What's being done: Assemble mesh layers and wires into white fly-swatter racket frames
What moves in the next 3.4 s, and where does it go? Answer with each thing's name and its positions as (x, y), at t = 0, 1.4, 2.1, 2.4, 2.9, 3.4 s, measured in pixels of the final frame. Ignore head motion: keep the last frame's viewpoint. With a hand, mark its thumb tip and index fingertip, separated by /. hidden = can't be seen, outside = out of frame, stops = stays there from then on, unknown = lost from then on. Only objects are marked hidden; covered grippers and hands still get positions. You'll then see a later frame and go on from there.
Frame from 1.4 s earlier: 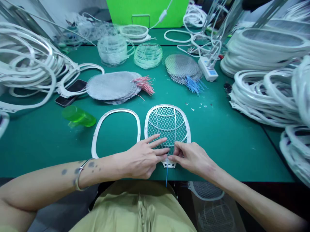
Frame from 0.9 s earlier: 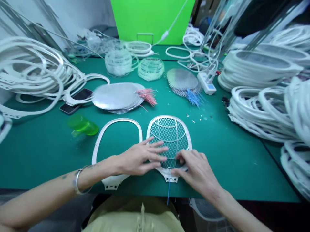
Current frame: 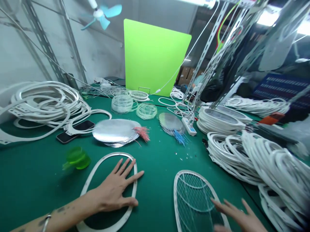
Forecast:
white racket frame with ribbed mesh: (200, 205) hidden (194, 214) stops
white racket frame half: (108, 193) (139, 159) (131, 192) (125, 190) stops
diamond metal mesh with blue wire: hidden (170, 109) (145, 187) (133, 190) (131, 183) (132, 181)
left hand: (137, 200)/(143, 169) (170, 106)/(169, 108) outside/(124, 193) (95, 201)/(98, 183) (124, 195)/(127, 174) (127, 191)/(130, 172)
right hand: (211, 209)/(203, 193) (182, 109)/(178, 114) (150, 210)/(155, 194) (134, 209)/(143, 195) (131, 202)/(136, 197) (144, 208)/(145, 200)

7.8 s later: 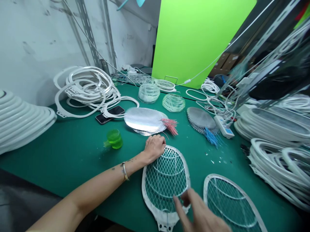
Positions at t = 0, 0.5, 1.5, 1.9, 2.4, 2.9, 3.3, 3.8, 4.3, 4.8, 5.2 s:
left hand: (164, 144)/(164, 145) (164, 144)/(165, 145) (151, 208)/(160, 215) (151, 207)/(159, 215) (155, 209)/(160, 216) (157, 212)/(159, 216) (155, 215)/(160, 215) (149, 221)/(164, 220) (158, 162)/(159, 152) (152, 120)/(148, 114) (152, 119)/(148, 114)

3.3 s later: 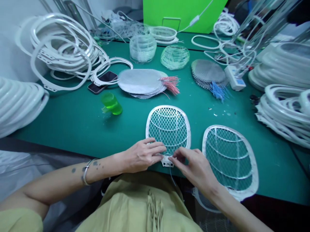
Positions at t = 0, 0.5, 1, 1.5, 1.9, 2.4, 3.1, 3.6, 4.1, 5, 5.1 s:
fine silver mesh with red wire: hidden hidden hidden (142, 83) (143, 84) (143, 83) (140, 81) (174, 136) (171, 134) (168, 132) (168, 132)
left hand: (159, 158)/(163, 158) (154, 162)/(167, 160) (158, 119)/(159, 111) (149, 82)/(144, 76) (150, 81)/(144, 76) (150, 81)/(144, 76) (144, 74)/(148, 66) (157, 142)/(173, 139) (152, 143)/(167, 132) (177, 123)/(174, 110) (176, 124)/(173, 111)
right hand: (172, 159)/(175, 161) (171, 155)/(176, 157) (175, 155)/(180, 133) (159, 77)/(163, 76) (160, 78)/(162, 73) (160, 79)/(162, 74) (164, 49)/(163, 71) (180, 157)/(179, 149) (176, 152)/(176, 146) (168, 148)/(169, 145) (168, 149)/(168, 146)

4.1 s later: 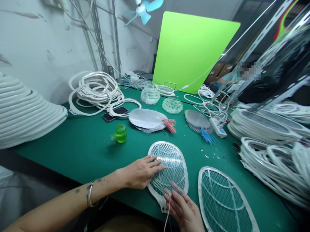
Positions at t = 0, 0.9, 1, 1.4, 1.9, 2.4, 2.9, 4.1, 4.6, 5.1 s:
white racket frame with ribbed mesh: (227, 201) (227, 201) (227, 201) (227, 201) (227, 201) (227, 201) (227, 201) (227, 201) (221, 186) (215, 170)
left hand: (150, 177)/(165, 166) (174, 159)/(171, 146) (173, 160)/(171, 147) unknown
right hand: (173, 189)/(172, 184) (165, 183)/(165, 182) (165, 184)/(165, 183) (176, 194)/(174, 201) (155, 187)/(159, 157) (158, 196)/(156, 161) (158, 198)/(157, 160) (164, 186)/(163, 158) unknown

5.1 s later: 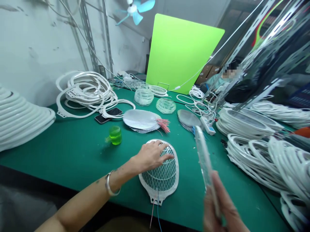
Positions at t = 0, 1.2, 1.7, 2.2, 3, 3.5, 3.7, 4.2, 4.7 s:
white racket frame with ribbed mesh: (205, 164) (160, 166) (160, 166) (160, 165) stops
green translucent bottle: (115, 135) (115, 135) (115, 135) (115, 135) (115, 135) (115, 133) (123, 141) (145, 168) (150, 176)
left hand: (174, 158)/(171, 146) (146, 146)/(145, 150) (146, 148)/(141, 153) (143, 153)/(140, 157) (149, 178)/(149, 147) (125, 136)/(116, 122) (133, 150)/(128, 133) (156, 188)/(152, 161) (160, 191)/(156, 164)
right hand: (194, 192)/(203, 173) (180, 167)/(180, 168) (179, 168)/(180, 173) (176, 172)/(180, 168) (162, 187)/(173, 158) (161, 185)/(172, 158) stops

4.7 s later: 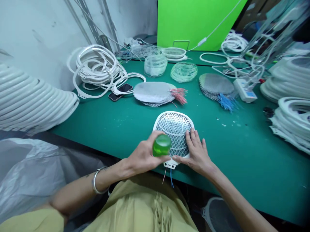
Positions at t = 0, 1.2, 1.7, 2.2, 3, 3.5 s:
green translucent bottle: (162, 145) (165, 106) (191, 102) (196, 110) (197, 149) (181, 160)
left hand: (171, 158)/(166, 135) (171, 110)/(165, 95) (198, 111)/(195, 93) (207, 117)/(201, 101) (205, 159)/(209, 136) (191, 176)/(197, 152)
right hand: (173, 154)/(187, 129) (174, 155)/(187, 131) (174, 156)/(187, 131) (176, 155)/(188, 130) (196, 141)/(189, 131) (194, 142)/(188, 133)

